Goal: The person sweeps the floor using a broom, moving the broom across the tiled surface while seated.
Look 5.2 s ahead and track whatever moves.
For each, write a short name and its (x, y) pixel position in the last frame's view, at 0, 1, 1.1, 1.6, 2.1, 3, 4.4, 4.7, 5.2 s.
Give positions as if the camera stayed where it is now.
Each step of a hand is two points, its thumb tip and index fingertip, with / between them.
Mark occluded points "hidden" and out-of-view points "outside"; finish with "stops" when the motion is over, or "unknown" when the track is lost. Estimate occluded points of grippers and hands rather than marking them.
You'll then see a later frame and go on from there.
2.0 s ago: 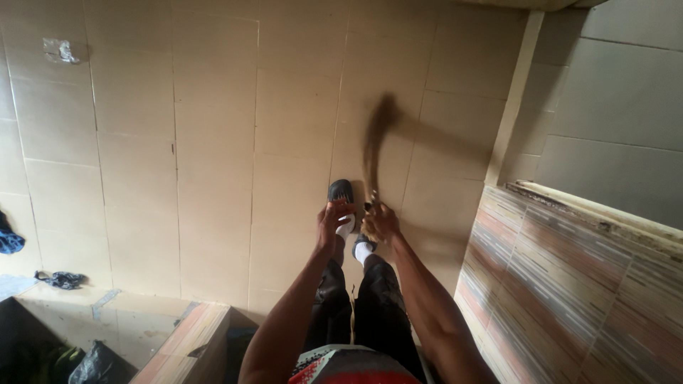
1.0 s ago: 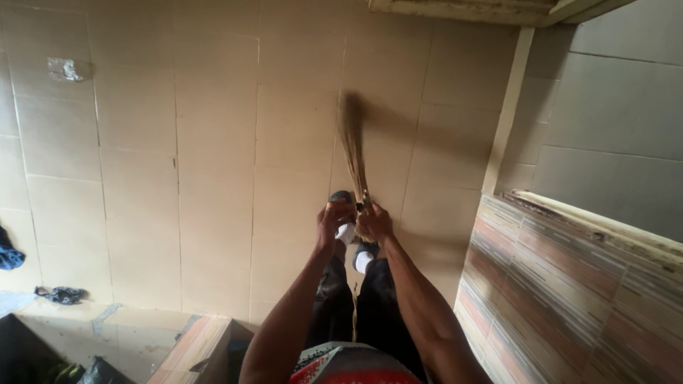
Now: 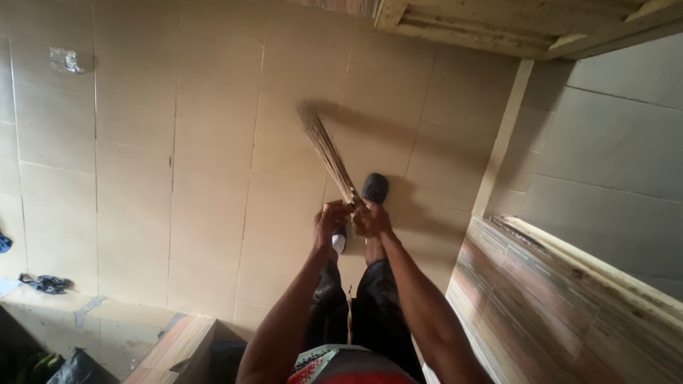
straw hand broom: (334, 166) (352, 147) (363, 148) (374, 154) (404, 153) (395, 134) (365, 104) (381, 101) (392, 90)
left hand: (326, 204)/(340, 201) (330, 200)/(343, 196) (330, 198)/(344, 195) (336, 196)/(350, 192) (336, 192)/(351, 187) (343, 176)/(357, 170) (330, 153)/(344, 151) (330, 148)/(344, 146) (323, 138)/(338, 137)
right hand: (355, 205)/(355, 203) (371, 201)/(381, 187) (377, 210)/(386, 199) (377, 196)/(378, 204) (400, 206)/(401, 200) (403, 184)/(405, 177) (375, 156)/(380, 144) (388, 152)/(389, 152) (389, 136)/(392, 129)

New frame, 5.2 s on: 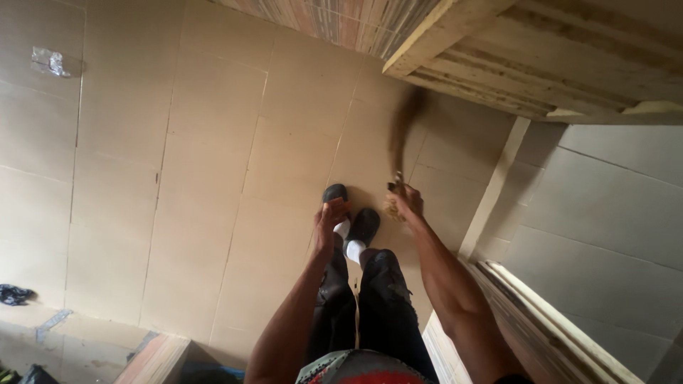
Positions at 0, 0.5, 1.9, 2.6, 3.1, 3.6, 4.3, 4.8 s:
straw hand broom: (396, 151) (359, 141) (354, 184) (420, 199) (397, 194) (364, 197) (388, 171) (378, 158)
left hand: (326, 204)/(340, 199) (320, 205)/(335, 199) (335, 219)/(349, 212) (352, 233)/(365, 225) (347, 235)/(361, 226) (329, 225)/(344, 216) (312, 198)/(329, 192) (303, 185)/(321, 179)
right hand: (390, 197)/(392, 188) (368, 209)/(374, 196) (373, 236)/(376, 228) (420, 239)/(419, 240) (408, 253)/(408, 237) (371, 238)/(373, 239) (384, 206)/(386, 217) (378, 218)/(388, 203)

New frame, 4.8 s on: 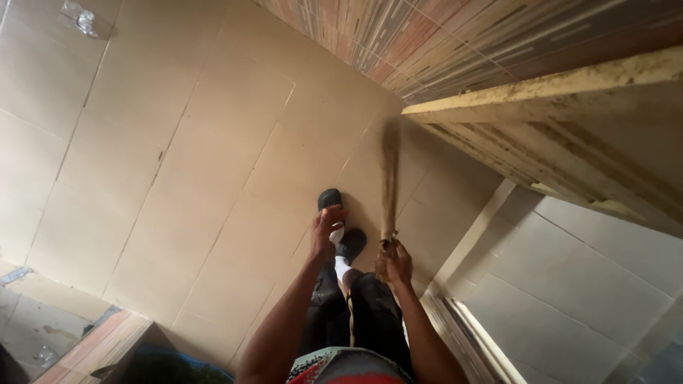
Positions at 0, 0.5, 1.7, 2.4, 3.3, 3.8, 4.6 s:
straw hand broom: (390, 196) (377, 177) (403, 140) (388, 124) (356, 125) (347, 132) (337, 176)
left hand: (324, 210)/(338, 206) (323, 205)/(337, 202) (342, 196)/(357, 188) (357, 185)/(369, 177) (345, 195)/(357, 183) (334, 208)/(347, 196) (322, 217)/(335, 203)
right hand: (380, 250)/(389, 237) (375, 223)/(381, 215) (413, 190)/(416, 176) (411, 167)/(412, 157) (399, 164)/(395, 142) (385, 169)/(384, 150) (377, 220)/(374, 197)

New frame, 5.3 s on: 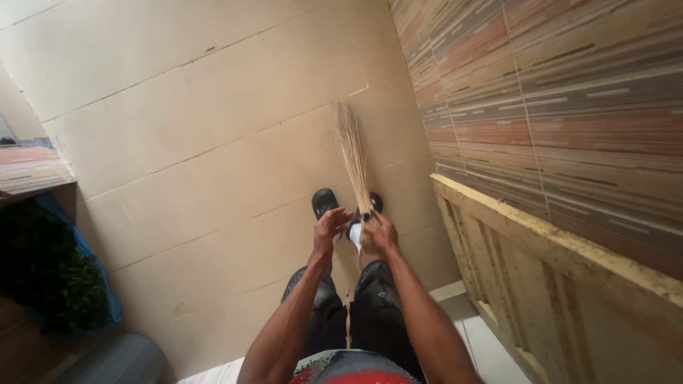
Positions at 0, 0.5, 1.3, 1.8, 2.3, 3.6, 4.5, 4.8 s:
straw hand broom: (357, 176) (363, 220) (359, 204) (373, 197) (352, 189) (342, 240) (330, 248) (345, 267)
left hand: (329, 212)/(342, 209) (325, 214)/(340, 211) (321, 223)/(336, 218) (319, 232)/(335, 225) (316, 237)/(330, 231) (308, 234)/(323, 232) (299, 279)/(316, 273) (285, 276)/(302, 272)
right hand: (364, 224)/(369, 210) (357, 260)/(360, 253) (355, 247)/(363, 240) (368, 246)/(376, 232) (361, 241)/(369, 222) (334, 263)/(335, 272) (331, 293)/(335, 283) (333, 308)/(338, 298)

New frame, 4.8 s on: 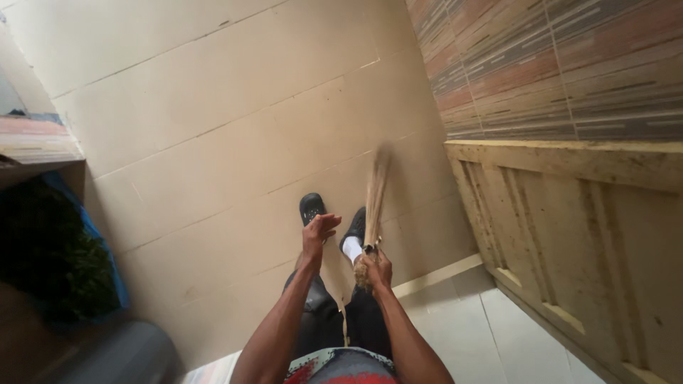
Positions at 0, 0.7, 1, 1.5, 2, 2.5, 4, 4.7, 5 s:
straw hand broom: (374, 215) (355, 205) (339, 187) (333, 173) (364, 134) (410, 137) (439, 132) (419, 81) (380, 81)
left hand: (318, 216)/(333, 215) (303, 208)/(319, 209) (302, 210)/(317, 211) (337, 197)/(344, 200) (377, 180)/(371, 171) (429, 171)/(409, 160) (460, 170)/(459, 168) (459, 175)/(444, 149) (385, 139)/(379, 125)
right hand: (364, 256)/(367, 248) (344, 248)/(348, 239) (335, 227)/(336, 223) (343, 234)/(343, 221) (362, 220)/(374, 206) (425, 237)/(442, 204) (483, 238)/(484, 215) (462, 226)/(449, 195) (433, 188)/(429, 172)

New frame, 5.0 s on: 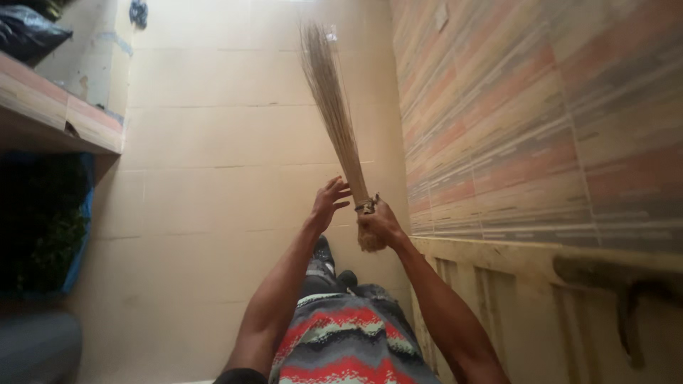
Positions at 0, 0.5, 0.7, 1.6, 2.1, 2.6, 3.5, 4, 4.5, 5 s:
straw hand broom: (344, 144) (331, 138) (326, 130) (349, 209) (361, 192) (340, 215) (328, 233) (328, 205) (317, 238) (309, 210)
left hand: (340, 181)/(341, 176) (296, 174)/(310, 170) (292, 178)/(305, 174) (322, 219)/(330, 213) (333, 226)/(340, 221) (331, 227)/(339, 220) (322, 238)/(329, 229) (317, 245)/(324, 236) (311, 249)/(318, 238) (301, 247)/(308, 236)
right hand: (359, 219)/(361, 209) (348, 190)/(353, 191) (350, 177)/(355, 177) (390, 218)/(379, 208) (396, 206)/(393, 199) (390, 229)/(380, 214) (365, 231)/(361, 232) (362, 216)/(361, 211) (353, 238)/(347, 232) (352, 215)/(349, 208)

